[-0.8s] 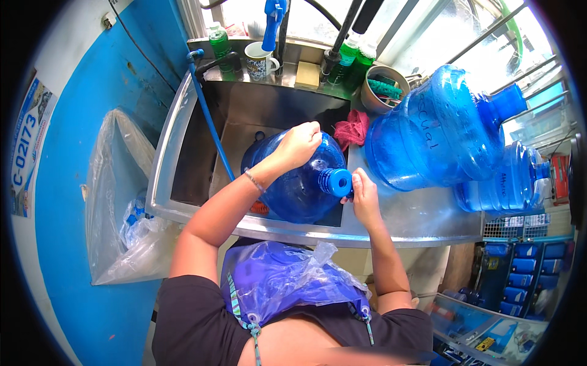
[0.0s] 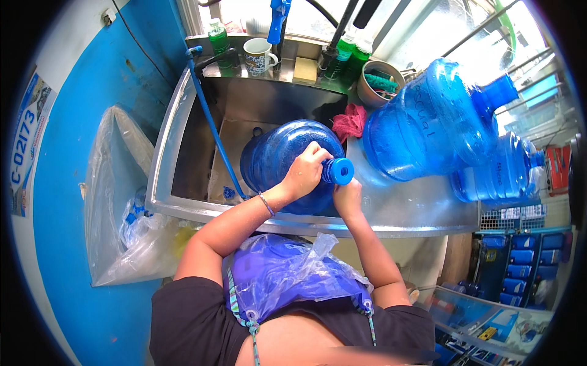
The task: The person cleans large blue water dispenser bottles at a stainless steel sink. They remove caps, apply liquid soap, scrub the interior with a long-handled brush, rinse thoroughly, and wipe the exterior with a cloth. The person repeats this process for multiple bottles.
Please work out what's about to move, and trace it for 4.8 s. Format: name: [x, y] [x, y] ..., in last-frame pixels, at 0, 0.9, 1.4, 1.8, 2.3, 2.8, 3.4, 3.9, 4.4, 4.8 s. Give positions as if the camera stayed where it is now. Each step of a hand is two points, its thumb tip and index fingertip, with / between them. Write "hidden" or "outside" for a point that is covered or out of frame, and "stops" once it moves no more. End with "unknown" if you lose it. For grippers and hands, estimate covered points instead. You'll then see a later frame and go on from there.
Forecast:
blue plastic seal scraps: [327, 171] [335, 166] [174, 184] [139, 191] [135, 212] stops
left hand: [318, 163]/[330, 158] [334, 179]/[332, 157] [165, 175]/[164, 170] [129, 197]/[142, 198] [138, 175]/[137, 166] [345, 175]/[345, 157] [335, 176]/[333, 163] [335, 178]/[327, 162] [331, 178]/[328, 166] [333, 174]/[330, 160]
right hand: [337, 180]/[336, 181] [301, 204]/[305, 203] [194, 192]/[203, 193] [125, 177]/[137, 163] [210, 137]/[207, 126] [351, 136]/[352, 149] [342, 141]/[338, 154] [329, 141]/[333, 150] [341, 139]/[339, 151] [340, 141]/[343, 153]

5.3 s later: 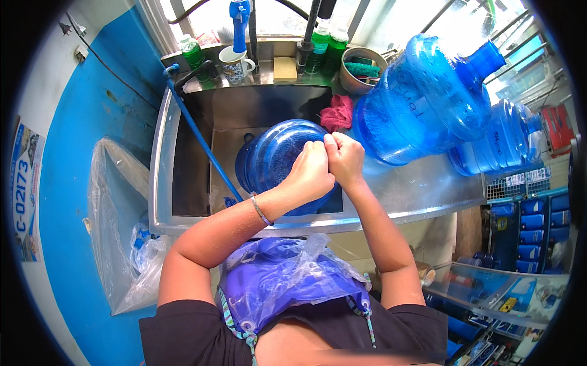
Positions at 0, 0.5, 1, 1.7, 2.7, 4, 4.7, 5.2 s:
large blue water bottle: [282, 165] [281, 164] [285, 141] [251, 149] [239, 168] [256, 143] [249, 144] [240, 154]
green liquid soap bottle: [194, 55] [194, 55] [194, 55] [194, 55] [197, 59] [275, 117] [230, 76] [171, 49]
left hand: [328, 172]/[324, 154] [325, 174]/[329, 160] [322, 137]/[326, 108] [239, 129]/[222, 102] [223, 165]/[208, 151] [240, 100]/[249, 85] [212, 106]/[217, 94] [201, 130]/[205, 117]
right hand: [328, 137]/[332, 149] [335, 137]/[336, 151] [358, 147]/[365, 156] [349, 160]/[352, 155] [195, 66]/[210, 44] [297, 129]/[280, 105] [256, 90]/[253, 62] [186, 54]/[197, 35]

